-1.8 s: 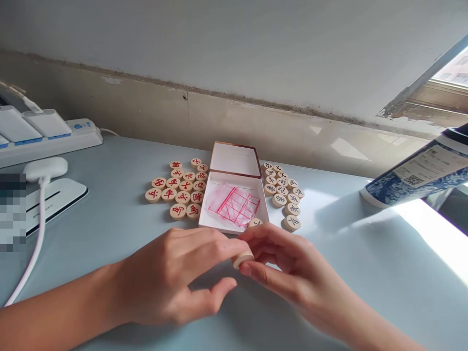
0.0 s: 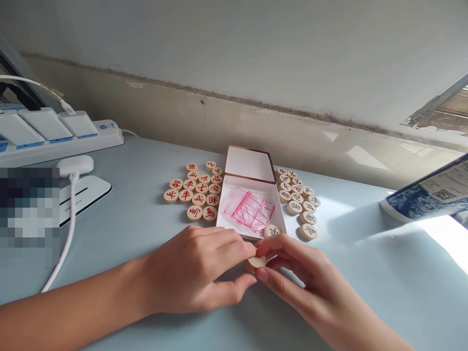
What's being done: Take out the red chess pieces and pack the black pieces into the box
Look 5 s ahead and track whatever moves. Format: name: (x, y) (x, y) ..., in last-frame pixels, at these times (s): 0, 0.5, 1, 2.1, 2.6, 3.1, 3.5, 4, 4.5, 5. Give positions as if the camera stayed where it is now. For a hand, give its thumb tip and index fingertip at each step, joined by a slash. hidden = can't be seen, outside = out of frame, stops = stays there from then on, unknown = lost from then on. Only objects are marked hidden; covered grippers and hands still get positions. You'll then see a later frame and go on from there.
round wooden chess piece with black character: (257, 262) (259, 258) (253, 268) (257, 260) (271, 230) (258, 228) (260, 229) (256, 230) (261, 231) (261, 231)
left hand: (248, 270)/(257, 261) (243, 261)/(265, 248) (236, 260)/(254, 268) (243, 263)/(257, 265) (233, 238)/(241, 241) (225, 231)/(239, 235) (229, 233)/(241, 238) stops
right hand: (256, 265)/(254, 268) (260, 264)/(260, 258) (256, 266)/(253, 275) (261, 270)/(266, 275) (278, 238)/(277, 237) (268, 236)/(258, 232) (271, 241)/(257, 229) (265, 249)/(252, 232) (291, 235)/(274, 222) (313, 234)/(301, 237)

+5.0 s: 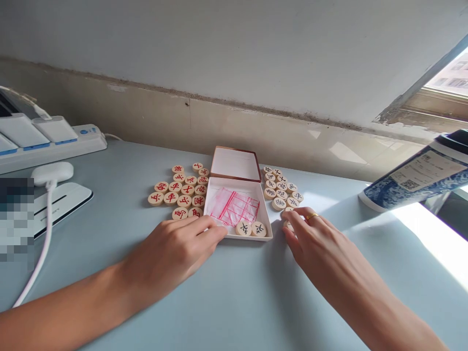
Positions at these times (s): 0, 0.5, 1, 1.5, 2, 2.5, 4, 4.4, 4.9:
round wooden chess piece with black character: (289, 225) (266, 234) (234, 281) (235, 259) (234, 261) (234, 258) (234, 259) (233, 269) (233, 273)
left hand: (212, 234)/(224, 237) (224, 249)/(228, 249) (225, 269)/(223, 277) (229, 266)/(229, 266) (225, 267)/(226, 273) (234, 264)/(228, 275) (224, 264)/(234, 263) (218, 264)/(231, 269) (224, 279)/(232, 276)
right hand: (294, 228)/(284, 232) (273, 246)/(260, 238) (242, 282)/(228, 278) (241, 266)/(242, 276) (240, 266)/(240, 275) (243, 265)/(245, 276) (241, 266)/(237, 274) (235, 267)/(252, 289) (235, 278)/(251, 293)

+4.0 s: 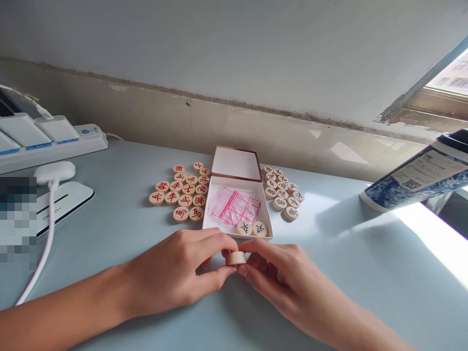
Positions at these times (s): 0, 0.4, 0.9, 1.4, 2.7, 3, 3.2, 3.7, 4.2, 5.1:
round wooden chess piece with black character: (235, 258) (234, 268) (234, 272) (234, 266) (240, 267) (245, 270) (246, 271) (241, 269) (244, 271) (241, 267)
left hand: (225, 263)/(235, 262) (219, 263)/(233, 268) (225, 278)/(234, 275) (224, 270)/(237, 266) (230, 264)/(232, 272) (231, 266)/(239, 274) (235, 270)/(245, 269) (233, 265)/(232, 275) (232, 271)/(232, 280) (231, 265)/(233, 267)
right hand: (242, 265)/(238, 273) (236, 266)/(253, 288) (236, 277)/(253, 292) (239, 273)/(241, 281) unknown

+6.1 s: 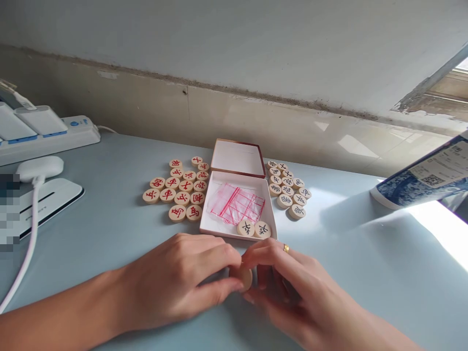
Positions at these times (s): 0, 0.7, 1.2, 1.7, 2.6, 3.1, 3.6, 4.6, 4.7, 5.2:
left hand: (237, 281)/(237, 282) (235, 277)/(233, 284) (232, 276)/(230, 285) (231, 278)/(232, 285) (230, 278)/(233, 287) (231, 276)/(232, 282) (231, 278)/(232, 284) (236, 282)/(239, 282) (237, 291)/(240, 280) (239, 279)/(225, 282)
right hand: (255, 291)/(243, 284) (256, 285)/(241, 285) (254, 289)/(238, 287) (254, 288)/(243, 280) (253, 289)/(249, 286) (249, 289)/(247, 289) (249, 290)/(254, 294) (240, 286)/(253, 293) (241, 288)/(247, 287) (242, 291)/(237, 274)

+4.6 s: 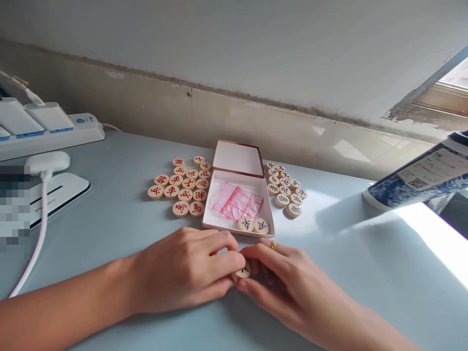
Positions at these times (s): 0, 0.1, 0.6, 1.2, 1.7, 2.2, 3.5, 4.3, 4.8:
round wooden chess piece with black character: (242, 269) (244, 268) (241, 269) (243, 258) (242, 259) (254, 216) (251, 212) stops
left hand: (237, 271)/(239, 272) (238, 279)/(241, 269) (240, 269)/(226, 272) (239, 260)/(238, 261) (233, 259)/(244, 262) (221, 229)/(231, 231) (219, 228)/(232, 230) (221, 229)/(231, 232) (216, 227)/(229, 231)
right hand: (240, 276)/(252, 283) (241, 277)/(246, 277) (242, 280)/(238, 266) (255, 264)/(243, 263) (257, 264)/(244, 258) (268, 222)/(255, 221) unknown

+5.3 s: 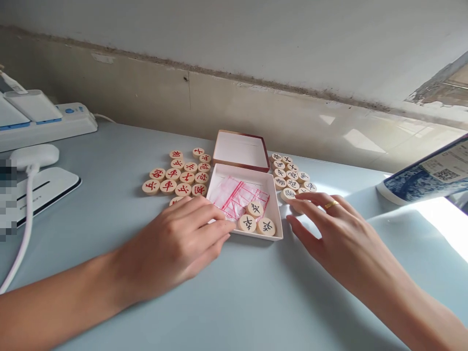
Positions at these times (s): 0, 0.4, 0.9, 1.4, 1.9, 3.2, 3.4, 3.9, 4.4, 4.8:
round wooden chess piece with black character: (298, 207) (300, 210) (302, 212) (241, 275) (246, 270) (244, 266) (244, 276) (243, 278) (244, 265) (244, 266)
left hand: (219, 230)/(234, 232) (221, 257)/(240, 262) (223, 275)/(229, 285) (237, 276)/(227, 291) (235, 278)/(226, 287) (229, 274)/(240, 260) (230, 277)/(240, 283) (229, 269)/(240, 278) (239, 270)/(253, 259) (230, 262)/(243, 270)
right hand: (295, 214)/(286, 203) (303, 218)/(293, 206) (306, 214)/(298, 206) (246, 283)/(237, 279) (253, 278)/(259, 290) (256, 278)/(245, 271) (256, 282)/(247, 281) (250, 291)/(245, 286) (259, 277)/(250, 277) (252, 278)/(251, 276)

